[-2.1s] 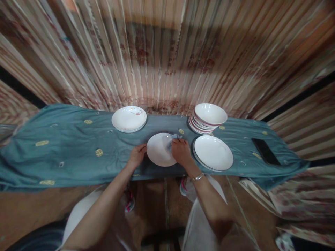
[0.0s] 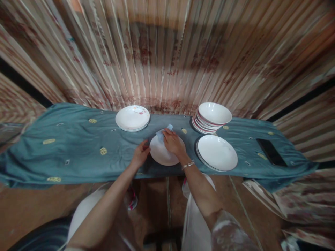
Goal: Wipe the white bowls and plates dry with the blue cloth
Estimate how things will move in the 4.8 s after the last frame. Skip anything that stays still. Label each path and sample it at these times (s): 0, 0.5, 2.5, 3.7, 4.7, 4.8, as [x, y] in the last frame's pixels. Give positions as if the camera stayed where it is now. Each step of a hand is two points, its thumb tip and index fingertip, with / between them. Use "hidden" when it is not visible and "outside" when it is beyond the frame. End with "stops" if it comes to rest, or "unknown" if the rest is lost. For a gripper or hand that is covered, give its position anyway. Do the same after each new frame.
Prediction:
blue cloth: [163, 134] [174, 141] [153, 147] [173, 154] [159, 145] [162, 144]
right hand: [165, 137]/[162, 133] [178, 141]/[176, 139] [157, 153]/[150, 147] [177, 156]/[174, 156] [163, 150]/[157, 147] [164, 148]/[159, 145]

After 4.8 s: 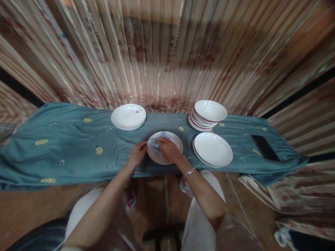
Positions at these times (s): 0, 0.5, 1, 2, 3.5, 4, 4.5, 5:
white plate: [165, 147] [165, 148] [164, 146] [156, 135] [156, 138] stops
blue cloth: [159, 142] [166, 155] [181, 135] hidden [170, 135] [162, 128] [150, 132] [164, 133]
left hand: [148, 147]/[151, 144] [154, 147]/[156, 143] [174, 165]/[174, 164] [147, 130]/[148, 132] [143, 134]/[142, 137] stops
right hand: [161, 147]/[156, 143] [169, 150]/[167, 153] [184, 132]/[186, 137] unknown

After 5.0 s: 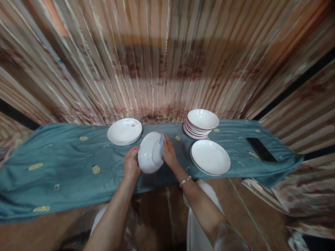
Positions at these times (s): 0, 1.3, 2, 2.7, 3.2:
white plate: [152, 152] [150, 150] [145, 151] [145, 149] [152, 146]
blue cloth: [162, 145] [154, 138] [154, 141] [159, 150] [166, 142]
left hand: [141, 148]/[139, 152] [141, 146]/[141, 140] [134, 146]/[134, 145] [129, 147]/[128, 148] [135, 150]/[136, 149]
right hand: [164, 141]/[162, 135] [153, 148]/[151, 135] [155, 148]/[156, 133] [159, 152]/[164, 141] [167, 145]/[169, 134]

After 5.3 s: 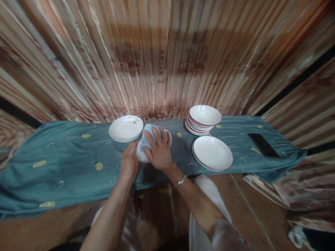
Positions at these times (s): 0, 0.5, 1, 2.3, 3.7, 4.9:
white plate: [153, 145] [151, 146] [150, 145] [161, 142] [154, 145] [153, 146]
blue cloth: [148, 137] [162, 136] [166, 143] [176, 138] [146, 143] [167, 143]
left hand: [137, 142]/[142, 141] [136, 144]/[137, 145] [132, 144]/[133, 146] [147, 148]/[149, 146] [135, 142]/[142, 142] [139, 145]/[139, 147]
right hand: [144, 147]/[145, 133] [162, 138]/[164, 126] [166, 142]/[166, 136] [176, 134]/[173, 128] [143, 160]/[137, 147] [168, 141]/[168, 133]

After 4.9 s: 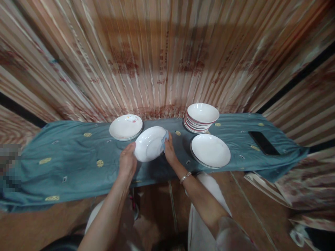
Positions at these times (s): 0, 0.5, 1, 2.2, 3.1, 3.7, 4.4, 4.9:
white plate: [151, 144] [150, 143] [157, 140] [153, 142] [152, 143] [148, 143] [147, 140] [151, 140]
blue cloth: [165, 141] [165, 146] [171, 138] [157, 133] [157, 133] [163, 141] [147, 158] [155, 140]
left hand: [137, 143]/[136, 145] [135, 143]/[136, 144] [145, 146]/[145, 145] [143, 143]/[143, 143] [140, 143]/[140, 145] [133, 142]/[135, 143] [134, 140]/[136, 140] [141, 141]/[141, 143]
right hand: [166, 139]/[167, 132] [166, 141]/[164, 135] [173, 134]/[169, 128] [157, 140]/[157, 125] [157, 138]/[156, 126] [163, 141]/[166, 132] [143, 175]/[148, 156] [151, 151]/[157, 135]

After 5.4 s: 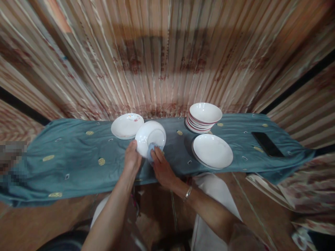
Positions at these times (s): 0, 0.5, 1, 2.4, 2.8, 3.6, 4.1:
white plate: [151, 139] [155, 139] [154, 139] [156, 139] [157, 138] [151, 139] [164, 138]
blue cloth: [151, 151] [149, 145] [160, 139] [158, 142] [151, 135] [165, 137] [165, 146]
left hand: [139, 139]/[139, 141] [143, 140]/[143, 142] [143, 140]/[144, 142] [145, 140]/[146, 143] [148, 141]/[148, 142] [138, 138]/[138, 140] unknown
right hand: [155, 164]/[150, 150] [154, 154]/[146, 145] [161, 144]/[161, 131] [161, 151]/[160, 136] [154, 139]/[152, 127] [167, 136]/[162, 133] [169, 133]/[160, 137]

